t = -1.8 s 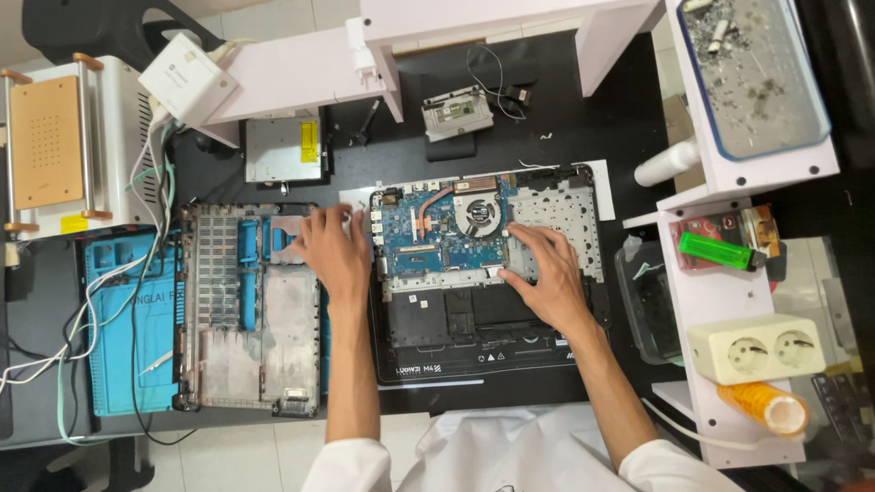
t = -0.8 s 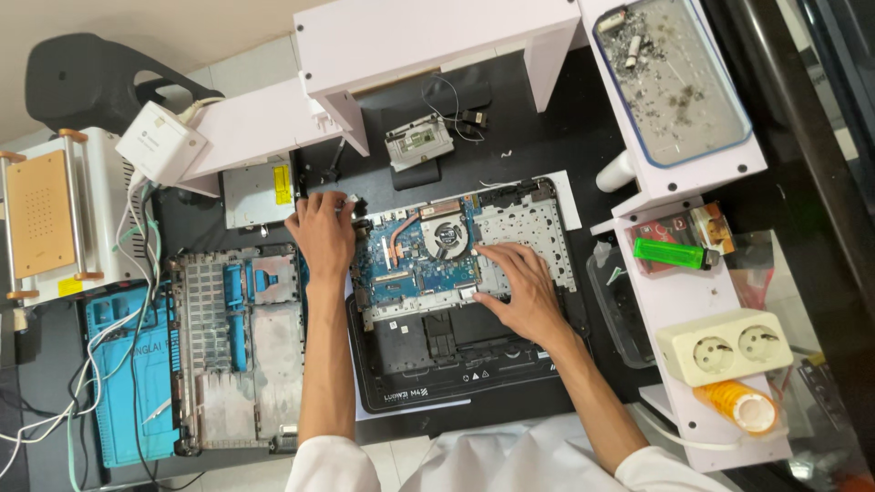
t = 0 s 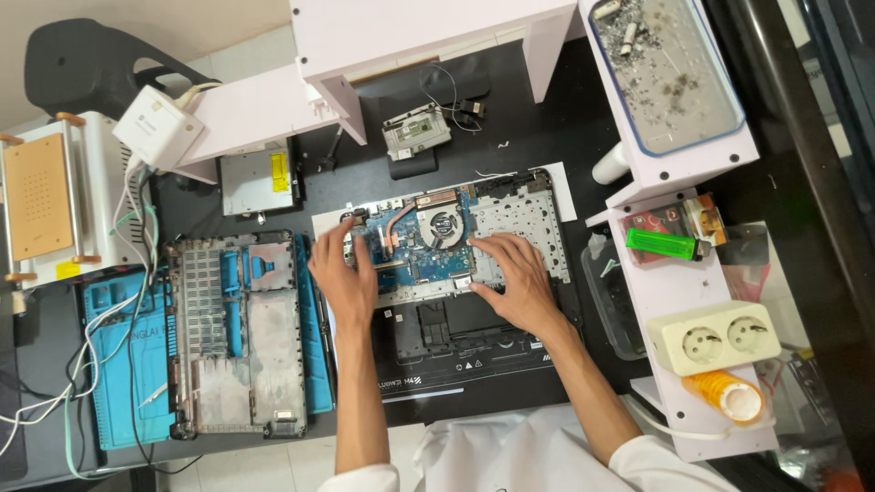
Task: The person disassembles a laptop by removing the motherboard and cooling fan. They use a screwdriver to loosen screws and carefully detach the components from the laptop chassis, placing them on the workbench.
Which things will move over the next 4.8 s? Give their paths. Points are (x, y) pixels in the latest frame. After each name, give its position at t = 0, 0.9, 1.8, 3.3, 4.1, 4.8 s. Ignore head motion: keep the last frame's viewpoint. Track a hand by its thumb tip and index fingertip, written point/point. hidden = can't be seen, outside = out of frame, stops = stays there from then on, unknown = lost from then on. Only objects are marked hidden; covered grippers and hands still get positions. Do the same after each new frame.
left hand: (358, 238)/(353, 222) (369, 296)/(342, 277) (374, 299)/(351, 279) (368, 301)/(362, 283) stops
right hand: (473, 288)/(473, 242) (477, 287)/(478, 241) (485, 283)/(482, 255) (478, 289)/(483, 273) (489, 298)/(487, 280) (486, 294)/(481, 276)

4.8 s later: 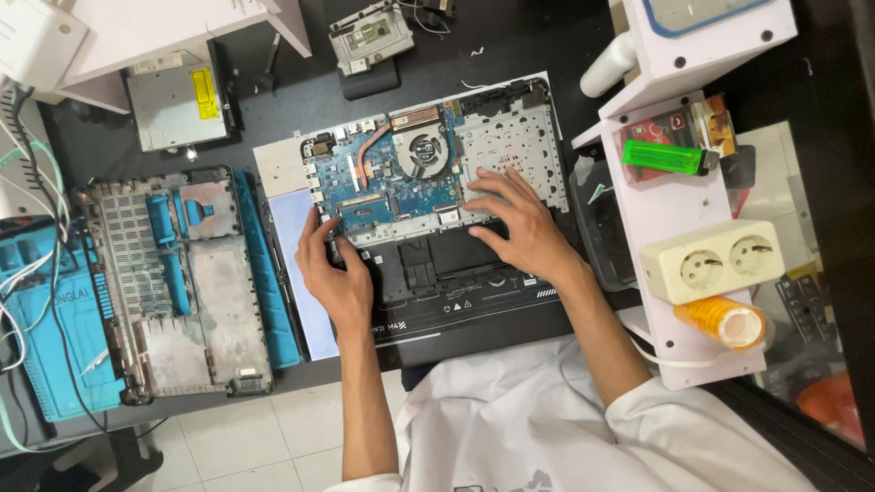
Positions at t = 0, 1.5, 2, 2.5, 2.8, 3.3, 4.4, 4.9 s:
right hand: (474, 233)/(468, 212) (483, 233)/(481, 215) (487, 246)/(485, 226) (486, 237)/(484, 218) stops

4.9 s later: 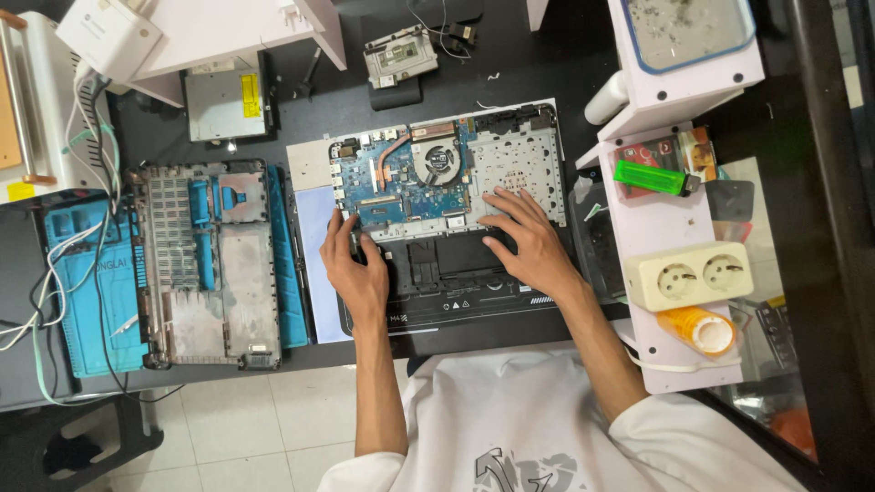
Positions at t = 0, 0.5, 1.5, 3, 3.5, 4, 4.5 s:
black-handled screwdriver: (304, 291) (304, 291) (304, 291) (297, 285) (399, 244) (407, 238) (443, 225)
left hand: (364, 237)/(354, 217) (360, 237)/(354, 217) (358, 239)/(351, 218) (313, 287)/(307, 289) (388, 257)/(381, 254) (398, 254)/(393, 247) (407, 237)/(417, 231)
right hand: (487, 240)/(482, 223) (473, 241)/(474, 214) (462, 239)/(471, 207) (473, 253)/(474, 226) (450, 242)/(448, 228) stops

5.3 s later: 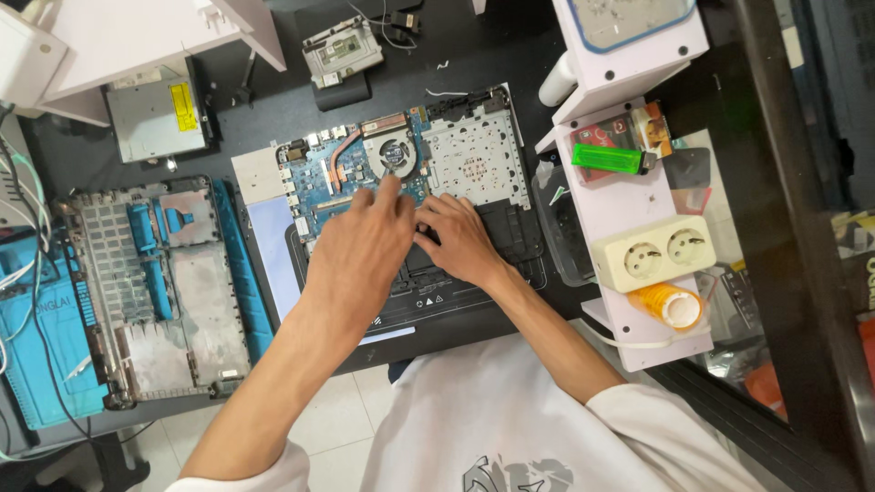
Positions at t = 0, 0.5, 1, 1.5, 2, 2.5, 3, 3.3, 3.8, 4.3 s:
black-handled screwdriver: hidden hidden hidden hidden (421, 224) (399, 226) (373, 245) (360, 251) (370, 265) (387, 265)
left hand: (374, 251)/(387, 220) (382, 243)/(392, 216) (373, 237)/(375, 231) (378, 253)/(391, 221) (377, 250)/(395, 223) (364, 250)/(376, 219) (366, 250)/(345, 253) (354, 256)/(335, 267) (360, 274)/(349, 272) (379, 272)/(374, 267)
right hand: (415, 240)/(419, 231) (413, 240)/(412, 217) (411, 241)/(416, 234) (412, 238)/(417, 228) (415, 236)/(414, 228) (413, 238)/(415, 232) (413, 240)/(414, 232) (413, 239)/(414, 231) (430, 243)/(426, 235) (439, 240)/(438, 235)

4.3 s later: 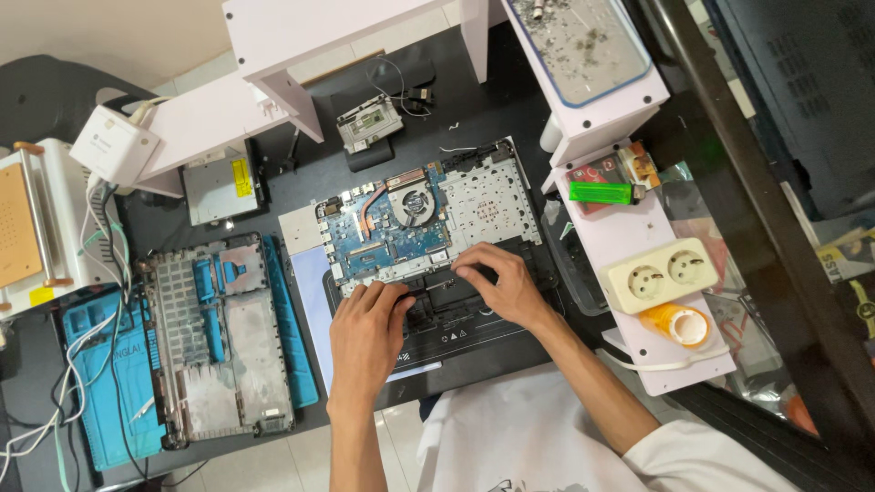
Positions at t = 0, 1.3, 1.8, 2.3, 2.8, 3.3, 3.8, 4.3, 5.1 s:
black-handled screwdriver: (414, 291) (436, 265) hidden hidden hidden hidden hidden hidden hidden
left hand: (407, 298)/(403, 293) (420, 280)/(430, 266) (467, 258)/(476, 246) (476, 251)/(484, 231) (471, 261)/(487, 235) (488, 245)/(489, 234) (482, 250)/(481, 237) (466, 256)/(465, 245) (453, 264)/(458, 250)
right hand: (460, 270)/(459, 265) (490, 257)/(491, 251) (490, 258)/(493, 248) (490, 256)/(491, 232) (493, 260)/(494, 237) (493, 256)/(493, 233) (491, 259)/(490, 229) (491, 257)/(491, 235) (488, 258)/(489, 246)

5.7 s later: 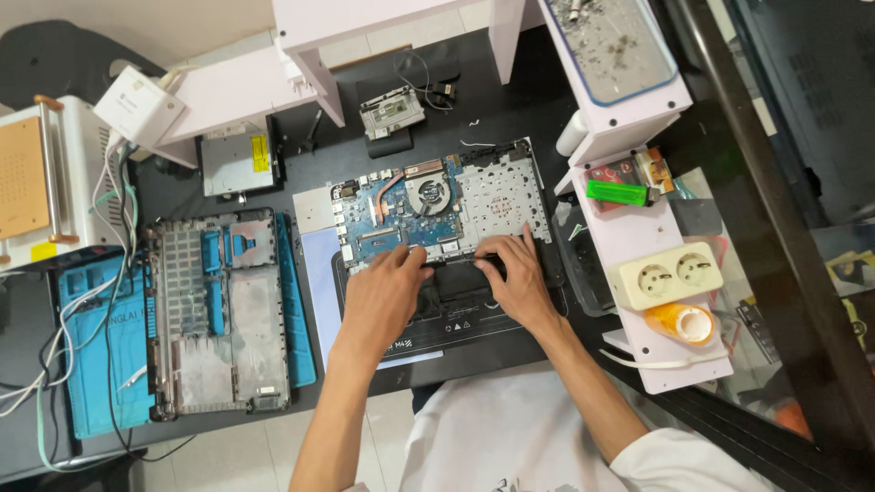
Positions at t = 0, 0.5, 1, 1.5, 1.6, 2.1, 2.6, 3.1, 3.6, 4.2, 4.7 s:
black-handled screwdriver: (432, 265) (400, 296) (334, 310) (316, 303) (317, 303) (318, 306) (322, 305) (326, 281) hidden hidden hidden
left hand: (428, 268)/(417, 266) (386, 304)/(380, 302) (335, 313)/(333, 314) (320, 316)/(314, 320) (320, 317)/(315, 320) (322, 319)/(316, 321) (325, 318)/(319, 323) (325, 298)/(318, 300) (340, 195)/(340, 170) (339, 190)/(340, 188) (337, 180)/(334, 178)
right hand: (481, 263)/(483, 257) (447, 278)/(444, 270) (454, 252)/(461, 224) (457, 252)/(465, 216) (455, 248)/(462, 212) (453, 234)/(462, 206) (453, 239)/(458, 204) (446, 240)/(460, 206) (446, 243)/(460, 198) stops

